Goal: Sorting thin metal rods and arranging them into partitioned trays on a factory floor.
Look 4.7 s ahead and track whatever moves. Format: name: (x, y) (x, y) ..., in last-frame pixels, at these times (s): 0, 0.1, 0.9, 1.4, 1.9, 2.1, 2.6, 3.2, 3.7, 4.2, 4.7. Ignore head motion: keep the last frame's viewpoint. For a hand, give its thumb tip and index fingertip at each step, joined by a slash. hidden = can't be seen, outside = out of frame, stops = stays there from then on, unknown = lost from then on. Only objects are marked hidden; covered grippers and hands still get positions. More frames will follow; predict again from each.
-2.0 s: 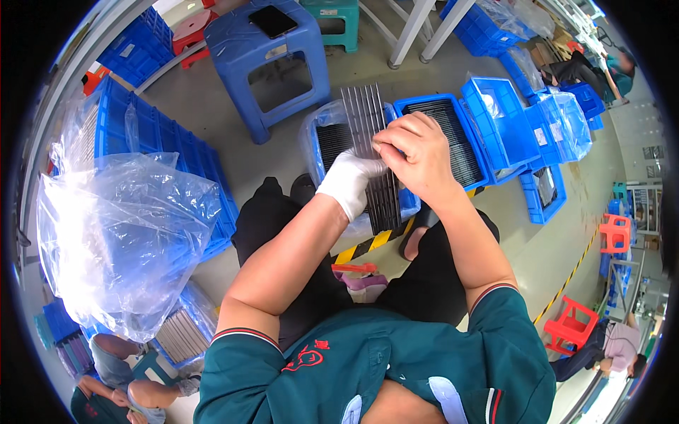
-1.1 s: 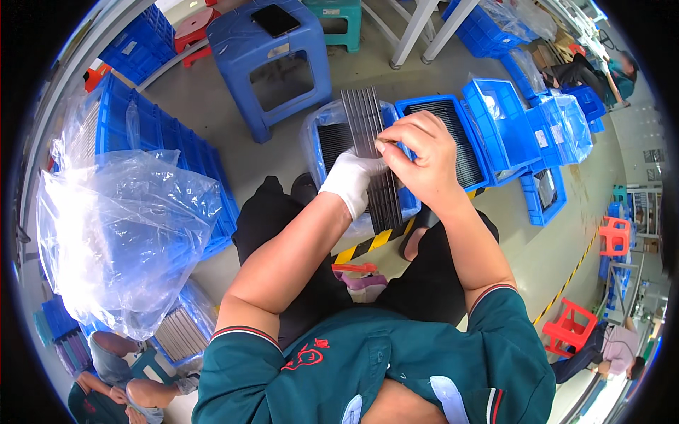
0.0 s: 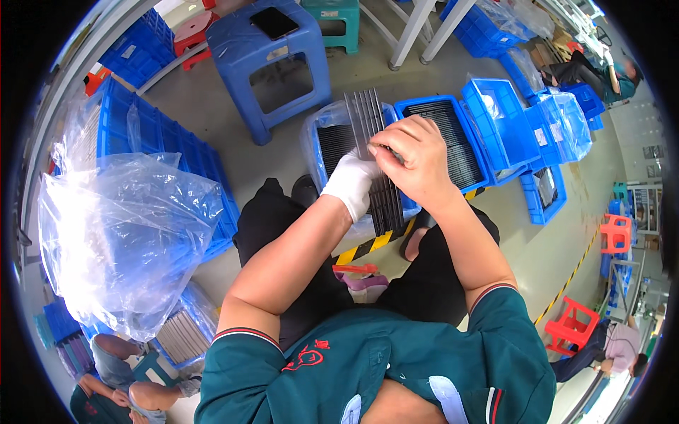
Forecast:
bundle of thin black rods: (373, 161) (374, 161) (375, 160) (373, 161) (348, 142) (348, 143) (347, 143) stops
small metal pick tool: (368, 148) (371, 148) (368, 147) (369, 146) (381, 142) (378, 144) (374, 146) (368, 148) stops
left hand: (388, 157)/(387, 146) (389, 156)/(388, 145) (388, 157)/(388, 148) (388, 156)/(386, 146) (337, 110)/(357, 115) (343, 113)/(360, 118) (358, 128)/(363, 119) (357, 127)/(363, 122) (361, 129)/(364, 120) (357, 127)/(362, 122) (356, 126)/(364, 122)
right hand: (381, 147)/(382, 146) (381, 148)/(383, 146) (380, 147)/(381, 143) (383, 147)/(384, 143) (392, 143)/(394, 137) (387, 145)/(391, 140) (386, 147)/(389, 143) (380, 150)/(383, 147) (378, 153)/(378, 150) stops

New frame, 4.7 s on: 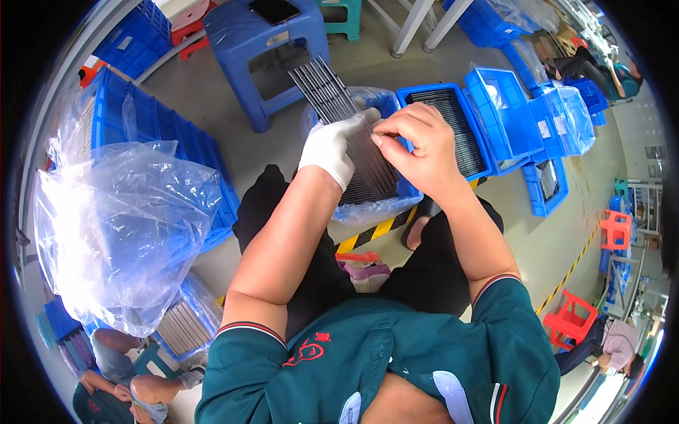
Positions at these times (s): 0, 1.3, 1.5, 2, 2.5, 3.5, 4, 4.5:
bundle of thin black rods: (345, 129) (345, 129) (347, 129) (345, 128) (345, 129) (364, 135) (386, 168) (423, 136)
small metal pick tool: (370, 136) (360, 146) (360, 145) (359, 143) (360, 142) (391, 140) (434, 241) (505, 233)
left hand: (360, 111)/(368, 107) (360, 112)/(364, 105) (363, 113)/(366, 105) (362, 112)/(364, 107) (362, 111)/(368, 107) (371, 120)/(378, 117) (398, 163)/(400, 167) (431, 143)/(424, 145)
right hand: (382, 139)/(384, 135) (372, 148)/(373, 142) (369, 150)/(369, 144) (371, 145)/(372, 140) (373, 143)/(376, 139) (400, 147)/(404, 142) (441, 245)/(446, 241) (506, 242)/(512, 231)

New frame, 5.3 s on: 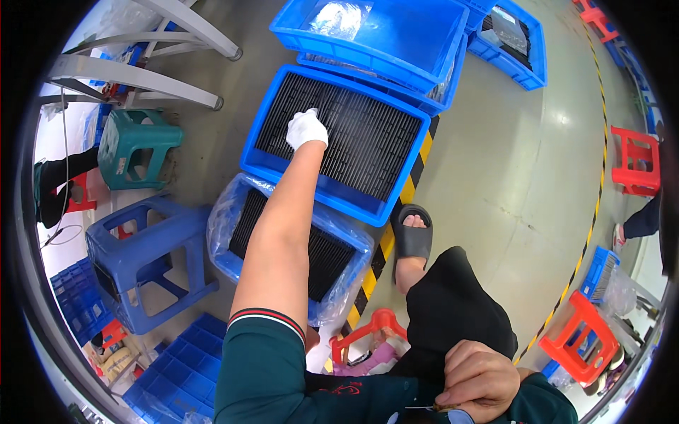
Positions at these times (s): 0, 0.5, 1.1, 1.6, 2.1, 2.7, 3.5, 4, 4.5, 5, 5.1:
bundle of thin black rods: hidden hidden hidden hidden hidden hidden (305, 263) (262, 296) (227, 377) (201, 392) (203, 390)
small metal pick tool: (426, 408) (431, 408) (425, 420) (433, 410) outside outside outside (339, 390) (241, 367) (228, 394) (224, 395)
left hand: (314, 117)/(313, 115) (326, 122)/(325, 115) (271, 149)/(287, 159) (321, 146)/(337, 139) (299, 265)/(283, 262) (298, 246)/(293, 243) (308, 263)/(313, 249) (240, 288)/(240, 275) (204, 368)/(198, 364) (196, 398)/(178, 375) (197, 396)/(181, 374)
right hand: (448, 408)/(446, 398) (451, 412)/(450, 399) (450, 423)/(443, 414) (445, 417)/(445, 402) outside outside outside/(371, 423) (350, 394)/(348, 390) (257, 378)/(251, 360) (242, 403)/(238, 390) (225, 405)/(216, 388)

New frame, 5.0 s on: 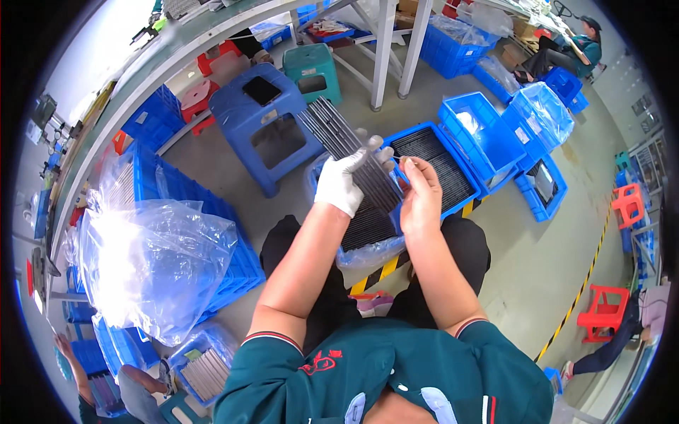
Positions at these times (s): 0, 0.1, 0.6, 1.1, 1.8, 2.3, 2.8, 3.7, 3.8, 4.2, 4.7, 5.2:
bundle of thin black rods: (353, 155) (354, 156) (383, 200) (381, 207) (385, 210) (382, 205) (380, 204) (376, 202) (376, 202) (353, 195) stops
small metal pick tool: (398, 158) (409, 150) (367, 131) (360, 147) (359, 154) (368, 136) (370, 139) (369, 138) (369, 138) (370, 164) (360, 173) (360, 170)
left hand: (363, 147)/(362, 134) (362, 148)/(365, 135) (390, 197)/(404, 190) (390, 206)/(404, 197) (394, 209)/(411, 201) (391, 208)/(404, 198) unknown
right hand: (408, 163)/(408, 159) (418, 147)/(417, 142) (375, 131)/(373, 125) (363, 149)/(362, 146) (366, 152)/(363, 148) (376, 137)/(374, 132) (377, 138)/(375, 134) (373, 140)/(373, 136) (373, 140)/(373, 135) (377, 161)/(377, 157) (368, 170)/(369, 166) (370, 169)/(370, 165)

